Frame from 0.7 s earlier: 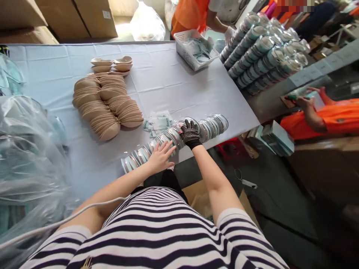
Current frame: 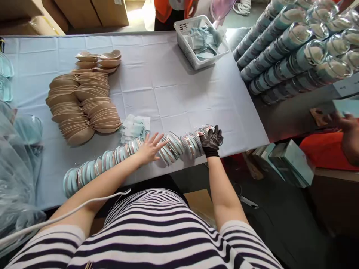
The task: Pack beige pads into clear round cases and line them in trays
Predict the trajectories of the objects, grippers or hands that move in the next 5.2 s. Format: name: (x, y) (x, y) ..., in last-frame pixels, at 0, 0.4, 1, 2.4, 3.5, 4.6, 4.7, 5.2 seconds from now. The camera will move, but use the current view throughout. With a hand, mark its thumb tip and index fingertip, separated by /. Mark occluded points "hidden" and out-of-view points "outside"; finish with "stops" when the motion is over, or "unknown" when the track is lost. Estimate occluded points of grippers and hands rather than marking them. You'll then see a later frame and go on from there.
stack of clear round cases with beige pads: (182, 146) (188, 151) (188, 157) (194, 157) (192, 158) (192, 153) (191, 155) (188, 157)
left hand: (155, 159)/(164, 145) (168, 172)/(181, 161) (196, 128)/(195, 121) (201, 130)/(199, 131) (200, 136)/(200, 129) (201, 139)/(203, 129) (201, 139)/(203, 129) (199, 143)/(201, 130)
right hand: (193, 136)/(199, 129) (205, 128)/(211, 122) (202, 126)/(200, 124) (190, 132)/(188, 133) (181, 144)/(179, 142) (178, 151)/(176, 153) (177, 150)/(176, 150) (197, 172)/(196, 173)

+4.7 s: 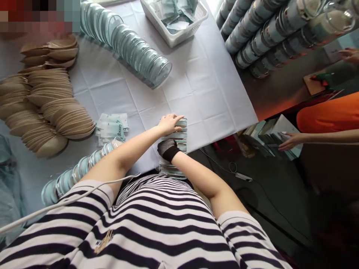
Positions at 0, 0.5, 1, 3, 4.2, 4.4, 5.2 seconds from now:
stack of clear round cases with beige pads: (173, 147) (168, 151) (173, 143) (173, 126) (236, 116) (245, 108) (270, 77)
short stack of empty clear cases: hidden hidden hidden hidden (208, 87) (208, 87) (219, 102)
left hand: (182, 129)/(183, 117) (180, 134)/(182, 119) (180, 132)/(182, 117) (161, 163)/(142, 148) (234, 113)/(232, 113) (249, 108)/(240, 105) (222, 100)/(220, 94)
right hand: (158, 145)/(159, 145) (183, 162)/(182, 163) unknown

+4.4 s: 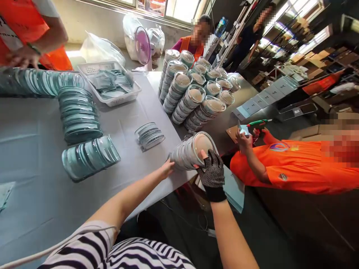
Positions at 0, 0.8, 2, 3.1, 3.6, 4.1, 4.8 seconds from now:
stack of clear round cases with beige pads: (192, 152) (201, 128) stops
short stack of empty clear cases: (149, 136) (158, 151) (156, 178) (143, 183) (137, 184) (125, 167) (125, 167)
stack of empty clear cases: (90, 158) (90, 158) (112, 166) (90, 183) (107, 173) (112, 143) (112, 143)
left hand: (175, 161)/(172, 156) (150, 153)/(151, 146) (102, 166)/(91, 151) (76, 188)/(55, 181) (93, 176)/(82, 164) (92, 181)/(85, 165) outside
right hand: (196, 162)/(200, 150) (162, 150)/(165, 146) (163, 168)/(156, 165) (157, 182)/(158, 180) (143, 191)/(145, 183) (126, 204)/(122, 201) outside

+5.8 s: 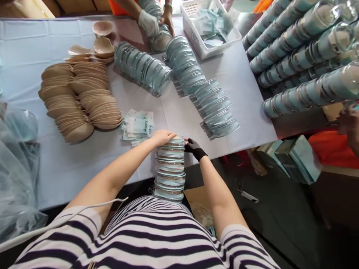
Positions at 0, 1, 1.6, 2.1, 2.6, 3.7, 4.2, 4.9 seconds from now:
stack of clear round cases with beige pads: (170, 168) (174, 162) (175, 159) (174, 159) (173, 158) (170, 154) (169, 144) (169, 135)
left hand: (176, 134)/(175, 136) (177, 133)/(178, 127) (177, 140)/(178, 128) (178, 137)/(179, 126) (178, 148)/(179, 128) (176, 151)/(178, 127) (176, 147)/(177, 124) (169, 172)/(168, 151)
right hand: (184, 139)/(182, 138) (173, 138)/(172, 139) (186, 149)/(188, 152) (169, 144)/(171, 147) (183, 161)/(182, 159) (185, 172)/(187, 173) unknown

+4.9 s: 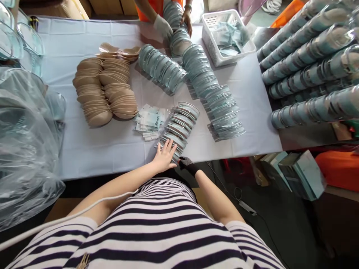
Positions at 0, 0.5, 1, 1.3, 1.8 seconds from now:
left hand: (174, 164)/(176, 145) (173, 158)/(167, 139) (174, 158)/(161, 138) (169, 157)/(158, 139) (162, 152)/(158, 149)

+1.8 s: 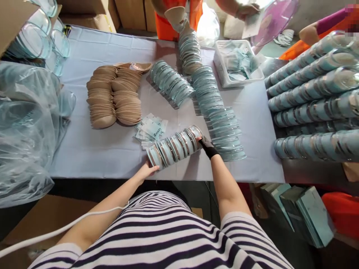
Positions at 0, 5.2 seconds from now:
flat brown cardboard sheet: (14, 19) outside
right hand: (196, 137)/(196, 134) outside

